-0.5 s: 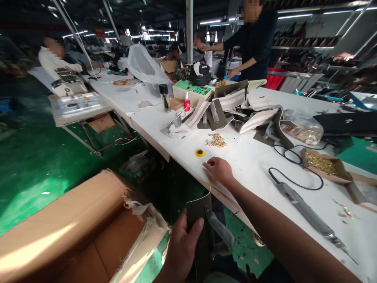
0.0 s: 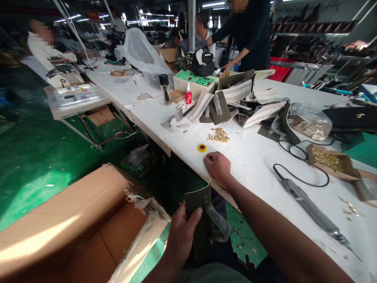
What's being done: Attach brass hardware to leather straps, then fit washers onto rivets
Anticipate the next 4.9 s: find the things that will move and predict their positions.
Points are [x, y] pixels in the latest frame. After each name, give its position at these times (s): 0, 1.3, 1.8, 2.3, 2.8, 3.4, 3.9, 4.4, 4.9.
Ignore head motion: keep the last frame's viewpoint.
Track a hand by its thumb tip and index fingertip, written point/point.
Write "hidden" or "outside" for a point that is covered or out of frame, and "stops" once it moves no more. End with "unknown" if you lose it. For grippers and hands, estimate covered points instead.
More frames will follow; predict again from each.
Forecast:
olive and beige leather panel with wrapped handle: [200, 224] [296, 249] [300, 246] [305, 247] [320, 267] [326, 270] outside outside [299, 273]
left hand: [202, 207]/[202, 199] [302, 248]/[286, 231] [305, 250]/[289, 228] [312, 258]/[297, 241] [303, 263]/[306, 238] [307, 237]/[293, 203] [327, 239]/[308, 222] [314, 241]/[304, 228] [303, 235]/[300, 221]
right hand: [206, 158]/[206, 158] [318, 246]/[309, 237] [323, 251]/[318, 249] [328, 254]/[319, 253] outside/[326, 246] [364, 256]/[317, 242] [331, 241]/[314, 241] [312, 235]/[313, 246] [306, 232]/[311, 240]

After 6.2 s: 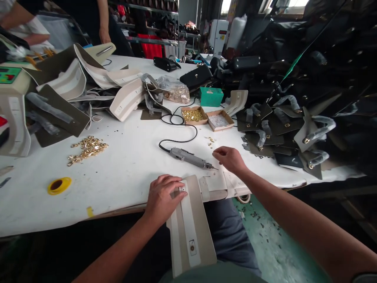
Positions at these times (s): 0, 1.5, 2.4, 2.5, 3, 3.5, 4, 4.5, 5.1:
right hand: [213, 155]/[213, 156] [233, 160]/[234, 162] [219, 152]/[220, 153] [218, 152]/[219, 153] [244, 148]/[242, 147] [243, 151]/[242, 150] [243, 152]/[243, 151] [220, 152]/[219, 152] [219, 151]/[218, 152]

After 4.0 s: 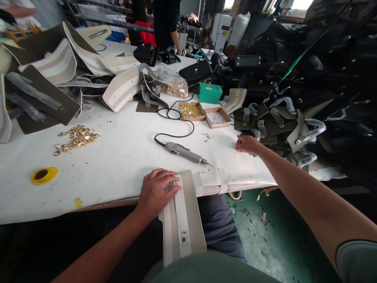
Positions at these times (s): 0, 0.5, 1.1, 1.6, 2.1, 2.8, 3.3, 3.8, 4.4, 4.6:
olive and beige leather panel with wrapped handle: [183, 218] [182, 218] [181, 218] [182, 219] [180, 218] [179, 191] [181, 193] [181, 224] [183, 221] [182, 221]
left hand: [178, 186]/[178, 181] [177, 186]/[178, 181] [177, 187]/[178, 182] [177, 187]/[178, 182] [177, 187]/[178, 182] [175, 194]/[176, 186] [179, 199]/[179, 188] [178, 192]/[178, 185] [179, 190]/[178, 184] [180, 189]/[178, 183]
right hand: [238, 150]/[239, 149] [216, 148]/[214, 149] [215, 148]/[214, 148] [214, 150]/[214, 150] [214, 148]/[215, 151] [213, 149]/[214, 154] [211, 154]/[214, 156] [213, 149]/[215, 152] [187, 179]/[189, 182] [179, 185]/[180, 187]

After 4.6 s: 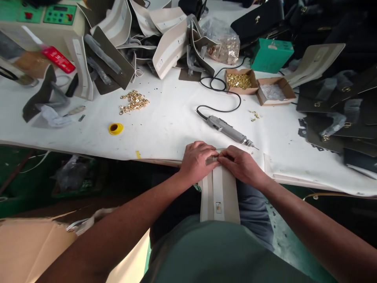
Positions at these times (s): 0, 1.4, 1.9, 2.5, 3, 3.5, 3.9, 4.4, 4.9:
grey electric screwdriver: [229, 131] [229, 131] [229, 131] [229, 131] [228, 123] [270, 129] [256, 132] [252, 136] [252, 136]
right hand: [221, 158]/[220, 161] [220, 159]/[219, 161] [217, 158]/[223, 158] [227, 147]/[227, 148] [233, 133]/[233, 130] [236, 135]/[240, 143] [226, 138]/[233, 149] [220, 143]/[229, 152] [220, 146]/[229, 150]

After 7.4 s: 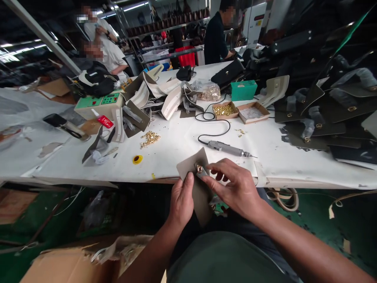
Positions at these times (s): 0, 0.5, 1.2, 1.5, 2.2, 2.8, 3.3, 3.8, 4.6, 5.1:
grey electric screwdriver: [228, 149] [228, 149] [228, 149] [228, 149] [228, 149] [228, 149] [228, 149] [228, 149] [206, 145] [213, 144]
olive and beige leather panel with wrapped handle: [199, 187] [203, 193] [205, 195] [208, 191] [211, 170] [212, 161] [335, 156] hidden hidden hidden
left hand: [192, 174]/[197, 170] [197, 169]/[203, 168] [200, 165]/[208, 163] [197, 159]/[203, 155] [206, 167]/[211, 164] unknown
right hand: [206, 183]/[205, 174] [209, 173]/[206, 169] [212, 169]/[207, 166] [222, 159]/[222, 152] [228, 166]/[230, 163] [228, 184]/[232, 169] [357, 146]/[341, 143] [325, 109]/[330, 102] [198, 144]/[196, 142] [146, 144]/[148, 133]

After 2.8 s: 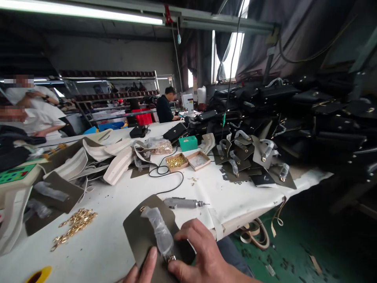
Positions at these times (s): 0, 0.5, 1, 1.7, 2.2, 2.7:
grey electric screwdriver: [184, 204] [184, 204] [184, 204] [162, 209] [168, 206] [174, 202]
olive and beige leather panel with wrapped handle: [156, 240] [244, 195] hidden hidden hidden hidden
right hand: [175, 266]/[178, 240] [247, 187]/[245, 182] [231, 160]/[233, 154] [150, 213]/[149, 209] [70, 238]/[79, 216] [47, 244]/[59, 222]

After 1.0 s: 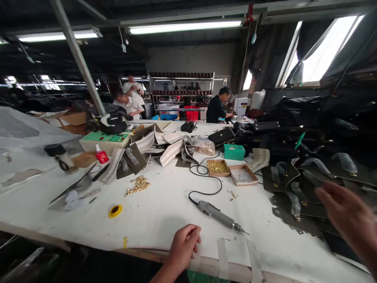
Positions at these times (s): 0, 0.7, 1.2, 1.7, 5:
grey electric screwdriver: [219, 216] [198, 207] [205, 208] [213, 208] [213, 208]
left hand: [202, 228]/[203, 234] [197, 238]/[201, 239] [193, 240]/[198, 242] [196, 231]/[195, 239] outside
right hand: [303, 195]/[305, 188] [190, 206]/[188, 202] [136, 193]/[142, 180] [126, 191]/[132, 178] [238, 185]/[239, 189]

